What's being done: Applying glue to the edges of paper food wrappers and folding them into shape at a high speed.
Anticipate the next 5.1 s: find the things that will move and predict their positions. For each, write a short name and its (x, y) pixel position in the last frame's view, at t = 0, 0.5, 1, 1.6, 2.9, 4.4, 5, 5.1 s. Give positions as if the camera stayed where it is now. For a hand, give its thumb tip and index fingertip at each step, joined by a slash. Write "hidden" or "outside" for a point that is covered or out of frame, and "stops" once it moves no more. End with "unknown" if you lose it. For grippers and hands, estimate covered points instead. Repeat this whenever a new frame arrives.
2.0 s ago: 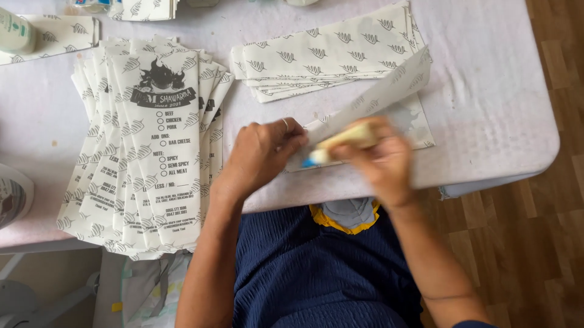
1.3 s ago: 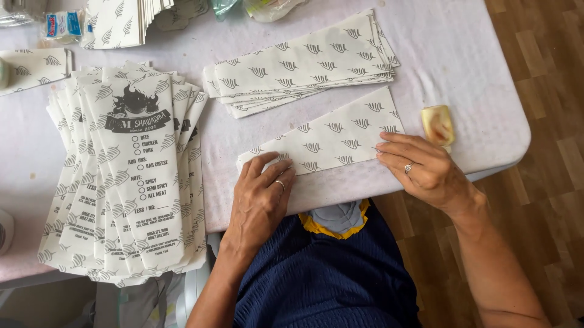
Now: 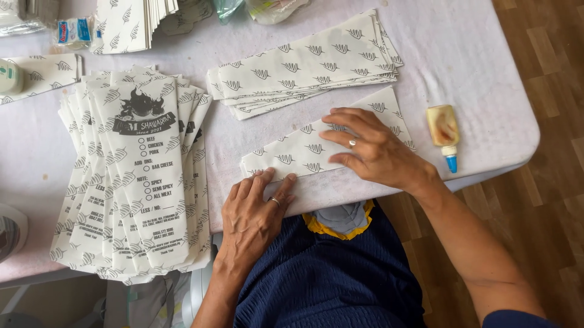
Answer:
glue bottle with blue nozzle: (443, 133) (443, 133) (443, 133) (443, 133) (443, 133) (362, 156) (461, 135) (452, 137)
printed paper shawarma wrapper: (328, 140) (326, 143) (340, 139) (336, 145) (310, 64) (298, 62) stops
printed paper shawarma wrapper: (150, 169) (150, 169) (150, 169) (150, 169) (207, 167) (341, 140) (338, 137) (338, 135)
left hand: (291, 193)/(292, 178) (343, 157)/(318, 123) (327, 181)/(258, 142) (308, 174)/(295, 140) (178, 178)/(140, 159) (276, 155)/(275, 158) (277, 153)/(273, 156) (276, 152)/(273, 153)
right hand: (328, 155)/(322, 136) (336, 166)/(329, 110) (330, 188)/(339, 106) (307, 221)/(293, 155) (347, 90)/(335, 59) (343, 162)/(355, 156) (451, 132)/(470, 134) (441, 135)/(461, 135)

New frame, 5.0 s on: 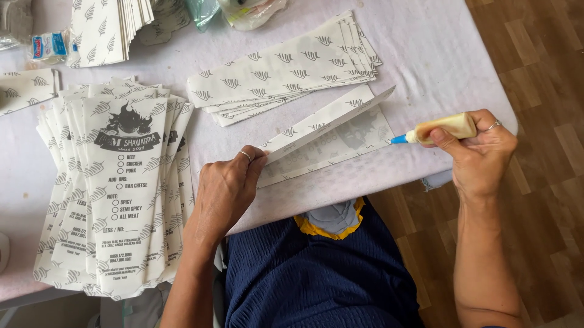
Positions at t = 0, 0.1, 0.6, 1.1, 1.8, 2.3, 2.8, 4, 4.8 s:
glue bottle with blue nozzle: (440, 130) (432, 132) (302, 166) (388, 134) (422, 128) (422, 128) (422, 128) (422, 128) (440, 131)
printed paper shawarma wrapper: (321, 138) (321, 137) (321, 129) (310, 142) (312, 140) (307, 142) (316, 146) (306, 130) (286, 70)
printed paper shawarma wrapper: (128, 187) (128, 187) (128, 187) (128, 187) (128, 187) (128, 187) (128, 187) (147, 176) (317, 142)
left hand: (261, 158)/(257, 161) (260, 157)/(257, 158) (252, 151)/(254, 153) (270, 186)/(273, 178) (269, 182)/(273, 181) (259, 197)/(268, 179) (341, 160)/(313, 121) (111, 194)/(73, 178) (280, 180)/(277, 165)
right hand: (431, 128)/(449, 128) (422, 131)/(441, 130) (295, 168)/(308, 163) (390, 132)/(409, 111) (360, 145)/(355, 150) (319, 150)/(315, 109) (322, 167)/(315, 108) (350, 137)/(334, 135) (441, 135)/(452, 123)

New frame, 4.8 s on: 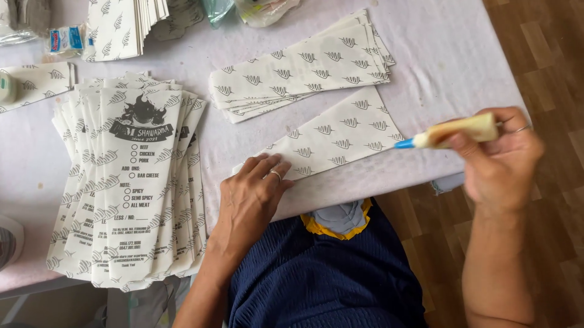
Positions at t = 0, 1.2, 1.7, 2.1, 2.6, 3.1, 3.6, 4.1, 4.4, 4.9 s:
glue bottle with blue nozzle: (454, 133) (409, 142) (285, 176) (412, 136) (435, 131) stops
printed paper shawarma wrapper: (327, 141) (327, 142) (330, 132) (321, 143) (317, 143) (316, 144) (317, 145) (316, 146) (322, 143) (326, 83)
printed paper shawarma wrapper: (139, 178) (139, 178) (139, 178) (139, 178) (139, 178) (139, 178) (139, 178) (139, 178) (139, 178) (241, 181)
left hand: (289, 178)/(287, 163) (269, 158)/(264, 163) (262, 152)/(263, 154) (280, 184)/(280, 178) (282, 183)/(287, 182) (281, 184)/(288, 182) (280, 198)/(266, 201) (311, 196)/(244, 156) (340, 215)/(289, 148) (200, 203)/(201, 203)
right hand: (454, 137)/(466, 125) (402, 143)/(420, 132) (283, 177)/(292, 170) (419, 117)/(441, 98) (360, 152)/(354, 156) (336, 145)/(329, 141) (335, 163)/(333, 102) (336, 165)/(338, 100) (338, 127)/(347, 95) (357, 99)/(338, 96)

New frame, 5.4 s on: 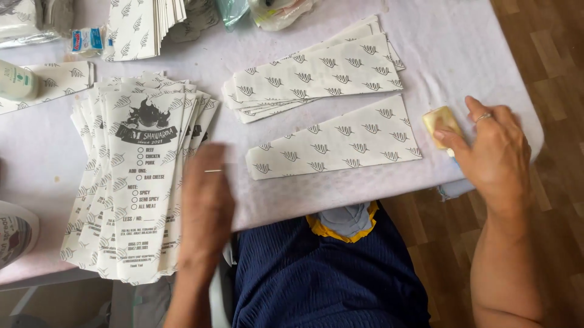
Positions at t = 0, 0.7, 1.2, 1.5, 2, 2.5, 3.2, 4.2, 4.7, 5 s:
glue bottle with blue nozzle: (444, 130) (387, 163) (479, 144) (453, 146) (325, 168) (349, 150) (456, 130) (456, 130) (456, 130) (454, 124)
printed paper shawarma wrapper: (338, 141) (342, 143) (347, 143) (347, 143) (343, 135) (329, 141) (338, 142) (314, 73) (308, 71) (308, 71)
printed paper shawarma wrapper: (141, 180) (141, 180) (141, 180) (141, 180) (141, 180) (141, 180) (141, 180) (332, 181) (328, 144) (336, 142)
left hand: (214, 173)/(222, 146) (290, 166)/(290, 164) (287, 161)/(286, 161) (288, 160)/(287, 160) (278, 151)/(278, 152) (288, 158)/(284, 155) (296, 196)/(304, 177) (304, 213)/(327, 184) (117, 196)/(88, 181) (276, 180)/(277, 160)
right hand: (439, 134)/(473, 100) (368, 168)/(381, 158) (472, 138)/(495, 135) (445, 141)/(465, 137) (315, 170)/(326, 166) (353, 147)/(362, 138) (321, 229)/(320, 164) (366, 94)/(360, 69) (381, 157)/(358, 147) (448, 137)/(475, 105)

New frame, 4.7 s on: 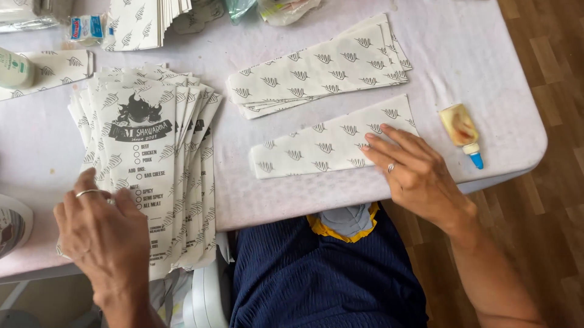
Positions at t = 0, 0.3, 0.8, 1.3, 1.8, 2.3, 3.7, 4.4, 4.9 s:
glue bottle with blue nozzle: (461, 131) (459, 126) (457, 152) (397, 155) (474, 146) (347, 161) (463, 140) stops
printed paper shawarma wrapper: (336, 142) (342, 141) (345, 141) (346, 141) (349, 140) (349, 133) (339, 145) (321, 72) (322, 67)
printed paper shawarma wrapper: (141, 175) (141, 175) (141, 175) (141, 175) (141, 175) (141, 175) (141, 175) (264, 170) (330, 146)
left hand: (116, 190)/(87, 174) (280, 178)/(282, 158) (295, 171)/(295, 160) (284, 158)/(283, 160) (284, 156)/(282, 154) (278, 152)/(278, 151) (287, 205)/(292, 169) (229, 195)/(213, 168) (268, 176)/(269, 158)
right hand: (386, 157)/(364, 147) (452, 139)/(481, 107) (455, 153)/(465, 144) (387, 154)/(396, 148) (471, 139)/(484, 142) (334, 162)/(346, 157) (389, 196)/(408, 144) (359, 103)/(345, 71) (399, 151)/(390, 141)

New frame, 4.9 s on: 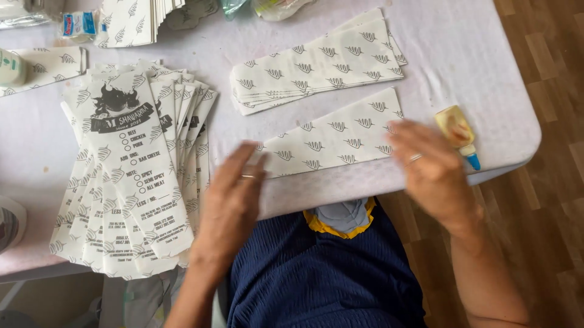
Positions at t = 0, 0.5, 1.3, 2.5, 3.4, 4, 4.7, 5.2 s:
glue bottle with blue nozzle: (457, 133) (466, 139) (479, 141) (306, 158) (451, 140) stops
printed paper shawarma wrapper: (327, 141) (340, 138) (344, 136) (338, 129) (328, 137) (326, 139) (325, 143) (331, 144)
left hand: (265, 172)/(265, 154) (288, 162)/(289, 152) (279, 153)/(280, 151) (279, 153)/(280, 153) (289, 173)/(294, 171) (289, 188)/(297, 172) (343, 176)/(298, 129) (336, 191)/(302, 137)
right hand: (395, 145)/(387, 135) (454, 144)/(468, 133) (477, 137)/(500, 137) (309, 160)/(316, 150) (390, 149)/(385, 154) (326, 146)/(320, 117) (339, 166)/(340, 102) (320, 187)/(314, 123)

